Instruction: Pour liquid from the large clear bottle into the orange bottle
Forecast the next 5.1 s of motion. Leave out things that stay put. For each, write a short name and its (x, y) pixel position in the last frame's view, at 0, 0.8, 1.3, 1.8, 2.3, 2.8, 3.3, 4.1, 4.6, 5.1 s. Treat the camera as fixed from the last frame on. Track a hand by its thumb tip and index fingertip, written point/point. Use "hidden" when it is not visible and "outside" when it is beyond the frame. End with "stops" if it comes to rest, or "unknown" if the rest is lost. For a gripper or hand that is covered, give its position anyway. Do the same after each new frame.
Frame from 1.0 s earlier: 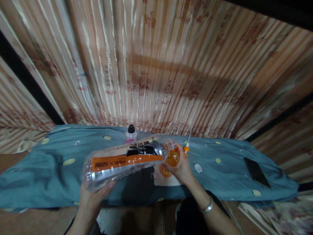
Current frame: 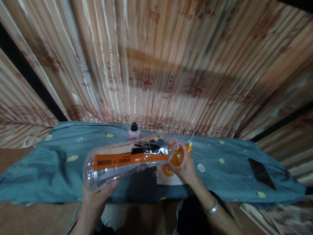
left hand: (115, 175)/(107, 160) (115, 176)/(106, 162) (112, 177)/(107, 162) (112, 177)/(106, 165) (115, 177)/(99, 159) (113, 177)/(103, 165) (113, 177)/(104, 166) (112, 177)/(104, 168) (112, 177)/(100, 163) (113, 177)/(103, 166)

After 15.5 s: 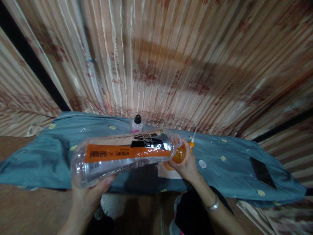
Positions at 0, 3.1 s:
large clear bottle with orange label: (124, 155) (120, 164)
left hand: (112, 172)/(96, 148) (105, 181)/(96, 168)

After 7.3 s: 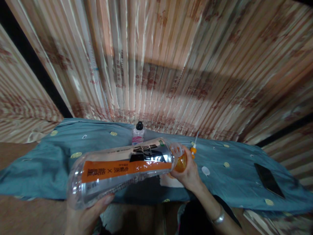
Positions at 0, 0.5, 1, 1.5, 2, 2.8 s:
large clear bottle with orange label: hidden hidden hidden (124, 167) (126, 165) (131, 165)

